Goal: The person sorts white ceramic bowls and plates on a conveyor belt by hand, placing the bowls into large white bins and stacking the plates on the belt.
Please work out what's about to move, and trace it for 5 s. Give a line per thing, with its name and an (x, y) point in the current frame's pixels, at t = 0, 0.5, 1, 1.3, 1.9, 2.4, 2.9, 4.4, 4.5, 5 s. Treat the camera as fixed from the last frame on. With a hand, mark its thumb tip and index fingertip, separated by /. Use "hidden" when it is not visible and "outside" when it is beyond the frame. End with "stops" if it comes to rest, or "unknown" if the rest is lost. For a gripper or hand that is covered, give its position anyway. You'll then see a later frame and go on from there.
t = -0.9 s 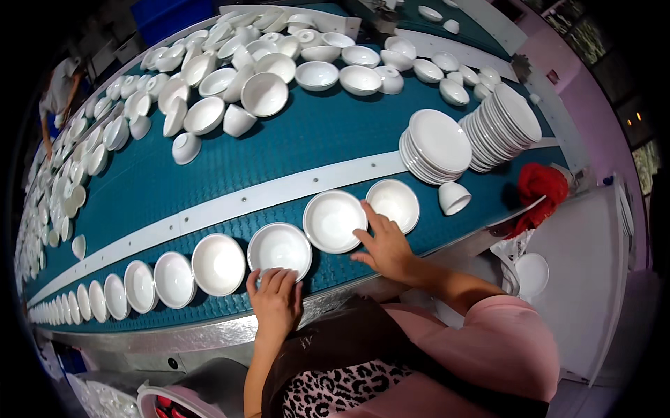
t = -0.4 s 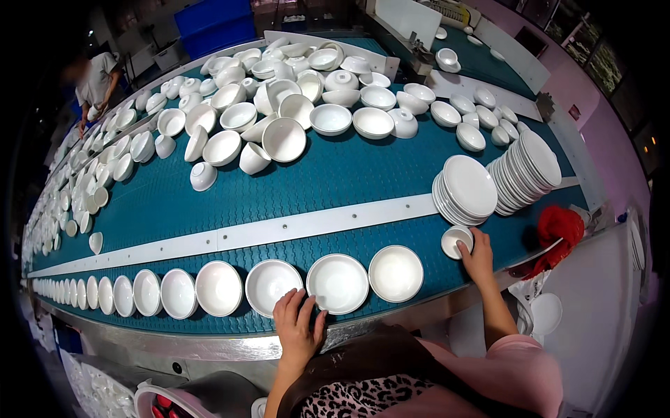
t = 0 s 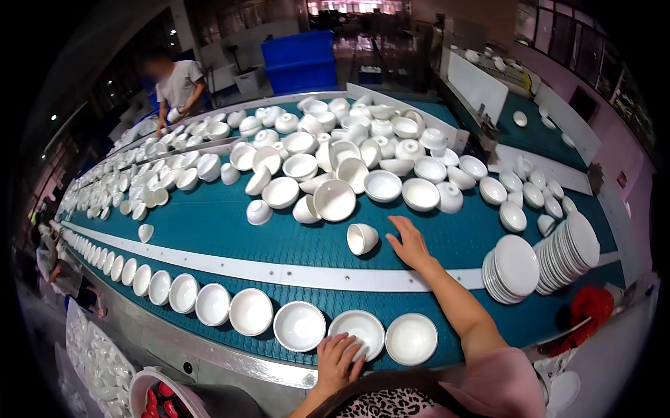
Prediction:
small white cup: (362, 238) (349, 222) (349, 222) (349, 222) (349, 222) (349, 222) (349, 222) (349, 222) (349, 222) hidden
white ceramic bowl: (382, 186) (412, 230) (469, 322) (453, 309) stops
white ceramic bowl: (421, 194) (451, 228) (508, 318) (494, 304) stops
white ceramic bowl: (449, 196) (449, 196) (449, 196) (456, 209) (469, 268) (534, 317) (559, 295) (547, 285) stops
white ceramic bowl: (429, 169) (429, 169) (429, 169) (429, 169) (449, 241) (517, 296) (503, 299) stops
white ceramic bowl: (461, 178) (461, 178) (461, 178) (461, 178) (480, 227) (540, 279) (530, 292) stops
white ceramic bowl: (492, 190) (492, 190) (492, 190) (492, 190) (492, 190) (492, 190) (492, 190) (532, 249) (544, 249) (557, 277)
white ceramic bowl: (512, 216) (512, 216) (512, 216) (512, 216) (512, 216) (512, 216) (512, 216) (578, 266) stops
left hand: (361, 357)/(360, 345) (408, 361)/(410, 347) (427, 356)/(425, 335) (450, 358)/(449, 338) (470, 348)/(473, 330) (495, 329)/(495, 316) (512, 327)/(511, 320) (532, 258)/(530, 255) (547, 265)/(547, 260) (549, 306)/(550, 300)
right hand: (389, 237)/(391, 217) (421, 253)/(425, 240) (473, 343)/(479, 333) (448, 219)/(454, 202) (458, 260)/(457, 247) (524, 313)/(525, 301) (555, 297)/(557, 282) (570, 285)/(572, 280) (571, 289)/(573, 284) (545, 245)/(545, 232)

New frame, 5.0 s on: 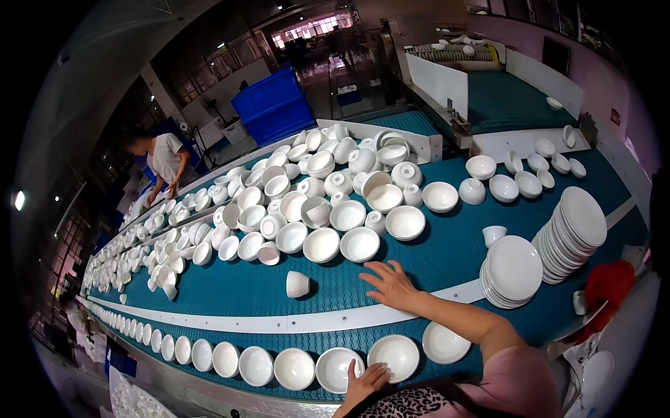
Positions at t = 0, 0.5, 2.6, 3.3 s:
white ceramic bowl: (321, 245) (321, 270) (473, 308) (473, 308)
white ceramic bowl: (359, 245) (364, 260) (509, 286) (509, 286)
white ceramic bowl: (405, 223) (405, 223) (405, 223) (372, 236)
white ceramic bowl: (440, 196) (440, 196) (440, 196) (395, 214)
small white cup: (580, 302) (580, 302) (580, 302) (569, 258)
left hand: (385, 383)/(389, 374) (377, 384)/(377, 371) (502, 318)/(501, 303) (399, 236)/(387, 230)
right hand: (370, 296)/(363, 277) (338, 285)/(334, 273) (480, 248)/(472, 231) (559, 281)/(552, 272)

